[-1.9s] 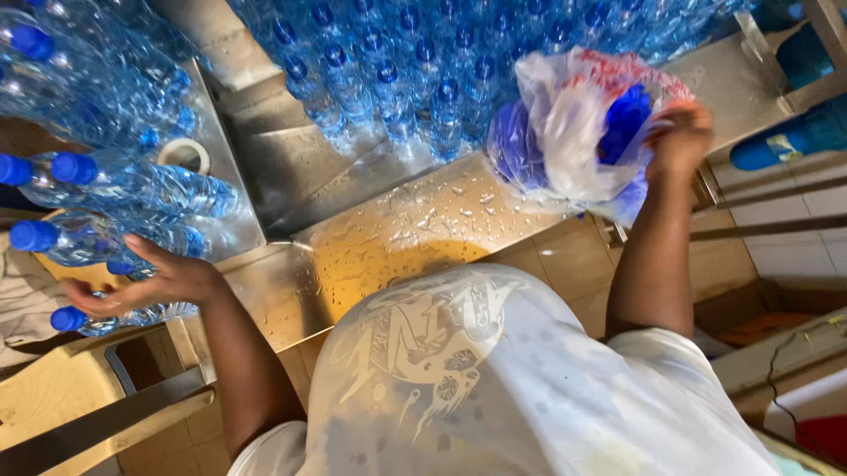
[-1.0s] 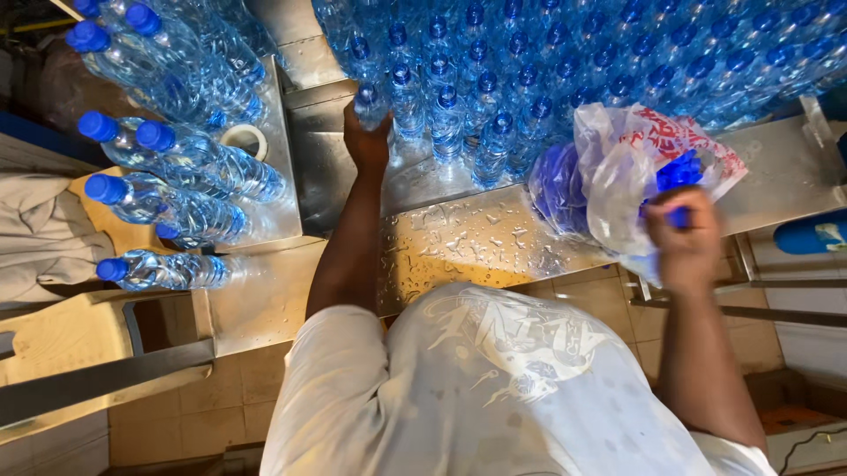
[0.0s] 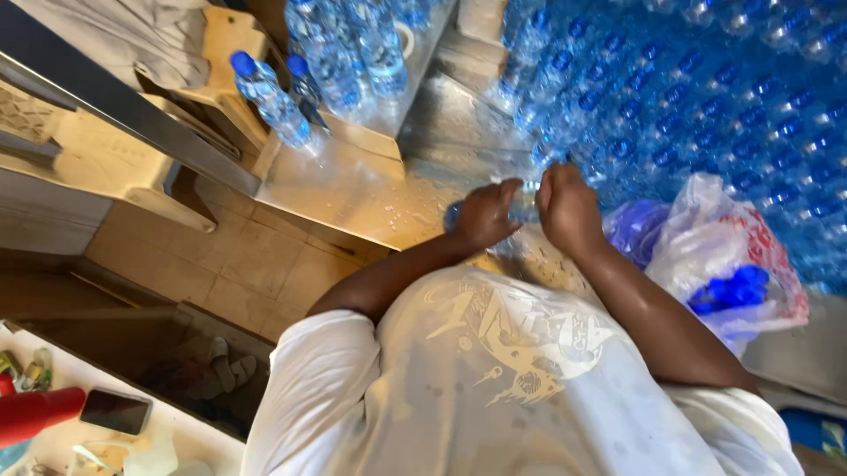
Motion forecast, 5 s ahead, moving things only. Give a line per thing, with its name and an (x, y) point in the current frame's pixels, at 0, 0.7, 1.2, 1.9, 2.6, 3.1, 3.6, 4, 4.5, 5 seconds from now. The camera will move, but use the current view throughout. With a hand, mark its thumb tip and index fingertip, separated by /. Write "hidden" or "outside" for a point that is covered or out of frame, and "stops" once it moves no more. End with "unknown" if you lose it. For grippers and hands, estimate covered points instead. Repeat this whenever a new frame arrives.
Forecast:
large clear water bottle: (500, 209) (482, 205) (442, 182) (373, 87) (365, 73) (373, 87) stops
small clear water bottle: hidden hidden hidden hidden hidden hidden hidden hidden (541, 101) (520, 130)
blue bottle cap: (523, 188) (541, 204) (506, 191) (369, 47) (352, 17) (358, 28) stops
left hand: (525, 228)/(530, 182) (498, 223)/(509, 193) (464, 198)/(479, 176) (412, 62)/(339, 34) (404, 116)/(341, 76) (255, 159)/(253, 152) (381, 187)/(384, 188) (487, 207)/(491, 207) (563, 109)/(544, 58) (545, 147)/(526, 103)
right hand: (543, 186)/(547, 188) (546, 183)/(530, 200) (520, 177)/(518, 205) (459, 221)/(441, 220) (417, 263)/(402, 232) (283, 198)/(277, 162) (502, 216)/(506, 200) (636, 280)/(642, 269) (698, 288)/(703, 284) (669, 253)/(700, 234)

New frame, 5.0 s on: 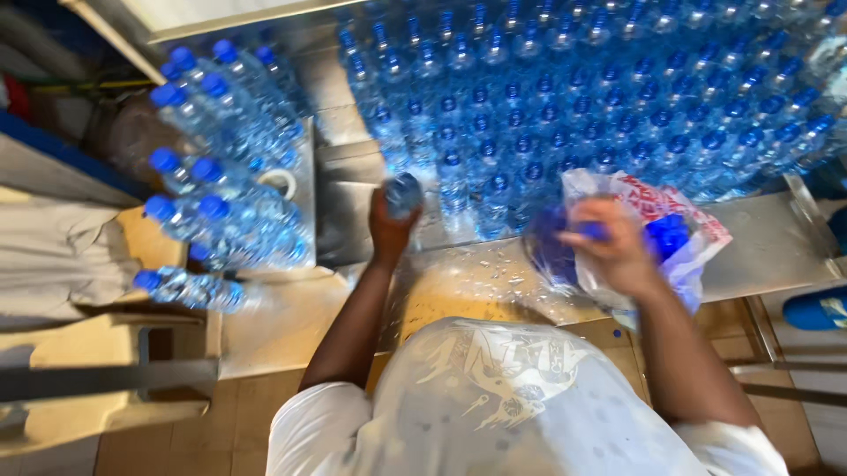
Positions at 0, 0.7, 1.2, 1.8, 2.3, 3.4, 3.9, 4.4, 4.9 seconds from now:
small clear water bottle: (401, 201) (441, 275) (442, 270) (433, 296) (386, 286) (212, 339) (187, 333) stops
blue bottle cap: (590, 231) (522, 252) (481, 264) (438, 266) (407, 267) (181, 330) (146, 326) (138, 330) (138, 330)
left hand: (429, 204)/(394, 178) (455, 304)/(442, 260) (456, 297)/(451, 260) (441, 323)/(443, 281) (394, 324)/(389, 275) (207, 316)/(145, 356) (223, 298)/(138, 349) (367, 173)/(347, 161) (375, 71)/(339, 59)
right hand: (565, 242)/(576, 217) (431, 281)/(439, 274) (478, 272)/(490, 261) (455, 283)/(462, 280) (399, 263)/(400, 263) (459, 216)/(456, 237) (697, 232)/(689, 226) (643, 263)/(668, 230) (691, 267)/(713, 270)

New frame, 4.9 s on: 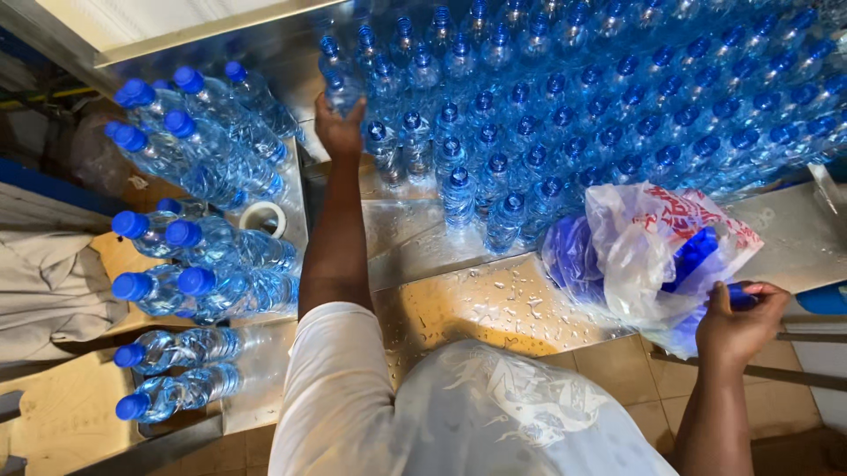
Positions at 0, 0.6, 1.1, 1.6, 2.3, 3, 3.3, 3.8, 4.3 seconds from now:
small clear water bottle: (341, 87) (412, 308) (427, 307) (427, 298) (410, 333) (293, 391) (248, 416) (200, 425) (205, 435)
blue bottle cap: (741, 295) hidden hidden (433, 263) (460, 309) (355, 381) (262, 395) (162, 429) (152, 445)
left hand: (368, 87)/(326, 74) (444, 312)/(405, 278) (458, 319)/(433, 287) (464, 304)/(432, 277) (431, 335)/(428, 311) (320, 377)/(320, 372) (273, 403)/(231, 407) (233, 393)/(138, 456) (302, 386)/(274, 404)
right hand: (722, 286)/(749, 293) (408, 297)/(406, 284) (422, 295)/(433, 292) (439, 275)/(444, 255) (443, 293)/(449, 311) (349, 370)/(367, 383) (321, 355)/(348, 389) (341, 375)/(338, 329) (708, 266)/(702, 247)

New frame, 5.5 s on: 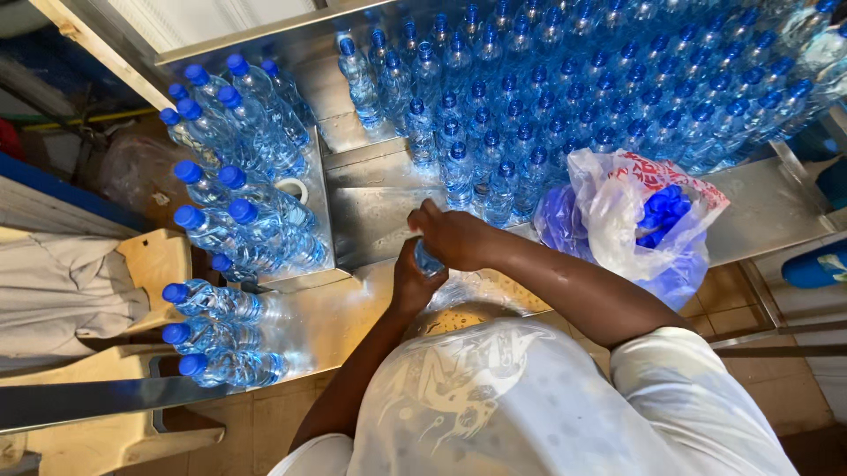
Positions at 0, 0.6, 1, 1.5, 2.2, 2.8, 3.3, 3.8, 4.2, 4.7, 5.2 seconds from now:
small clear water bottle: (429, 257) (451, 267) (473, 286) (412, 299) (383, 305) (255, 305) stops
small clear water bottle: hidden hidden hidden hidden hidden hidden hidden (365, 77) (364, 66) (390, 205) (413, 275)
blue bottle cap: hidden hidden hidden (441, 295) (328, 296) (231, 297) (220, 301) stops
left hand: (454, 269)/(431, 242) (477, 277)/(460, 253) (480, 311)/(472, 273) (423, 319)/(427, 285) (398, 309)/(395, 292) (282, 279)/(222, 304) (275, 310)/(268, 328) (374, 157)/(368, 157) (381, 53)/(333, 35) (408, 194)/(354, 176) (446, 267)/(405, 242)
right hand: (432, 245)/(417, 234) (463, 235)/(473, 231) (478, 275)/(500, 269) (436, 304)/(448, 278) (416, 273)/(419, 273) (383, 288)/(379, 296) (687, 200)/(680, 193) (622, 204)/(633, 197) (690, 235)/(697, 221) (547, 177)/(538, 149) (420, 271)/(413, 263)

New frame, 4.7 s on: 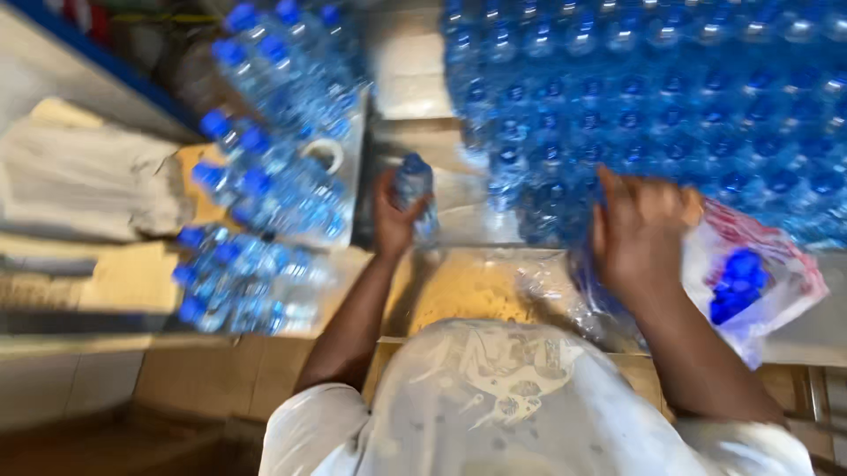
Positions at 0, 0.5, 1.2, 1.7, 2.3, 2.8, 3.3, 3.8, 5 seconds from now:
small clear water bottle: (416, 196) (418, 277) (409, 290) (392, 297) (376, 323) (306, 283) (296, 258) stops
small clear water bottle: hidden hidden hidden hidden hidden hidden (487, 193) (508, 180) (415, 298)
blue bottle cap: hidden hidden (468, 282) (450, 288) (437, 312) (290, 272) (261, 246) stops
left hand: (439, 188)/(388, 153) (454, 278)/(420, 239) (372, 279)/(370, 273) (338, 287)/(349, 294) (345, 366)/(331, 342) (328, 291)/(287, 281) (348, 278)/(319, 279) (534, 192)/(500, 151) (439, 316)/(427, 277)
right hand: (594, 217)/(594, 183) (425, 274)/(422, 263) (458, 267)/(462, 273) (436, 270)/(441, 276) (427, 302)/(433, 330) (262, 294)/(283, 268) (713, 273)/(713, 281) (692, 287)/(698, 282) (413, 304)/(423, 285)

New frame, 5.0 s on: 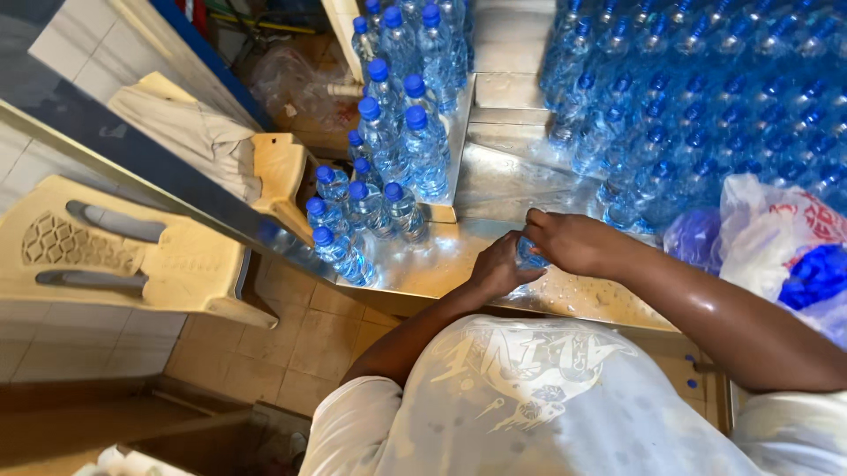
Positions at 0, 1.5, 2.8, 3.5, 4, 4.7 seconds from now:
small clear water bottle: (529, 254) (505, 232) (492, 258) (455, 268) (370, 255) (373, 246)
blue bottle cap: hidden (565, 206) hidden (509, 246) (360, 227) (347, 228)
left hand: (545, 278)/(528, 245) (443, 234)/(450, 239) (440, 244)/(451, 257) (418, 279)/(412, 268) (402, 266)/(392, 282) (472, 254)/(463, 288)
right hand: (527, 260)/(534, 245) (573, 188)/(550, 198) (539, 237)/(537, 234) (492, 237)/(506, 265) (340, 247)/(355, 221) (611, 252)/(620, 230)

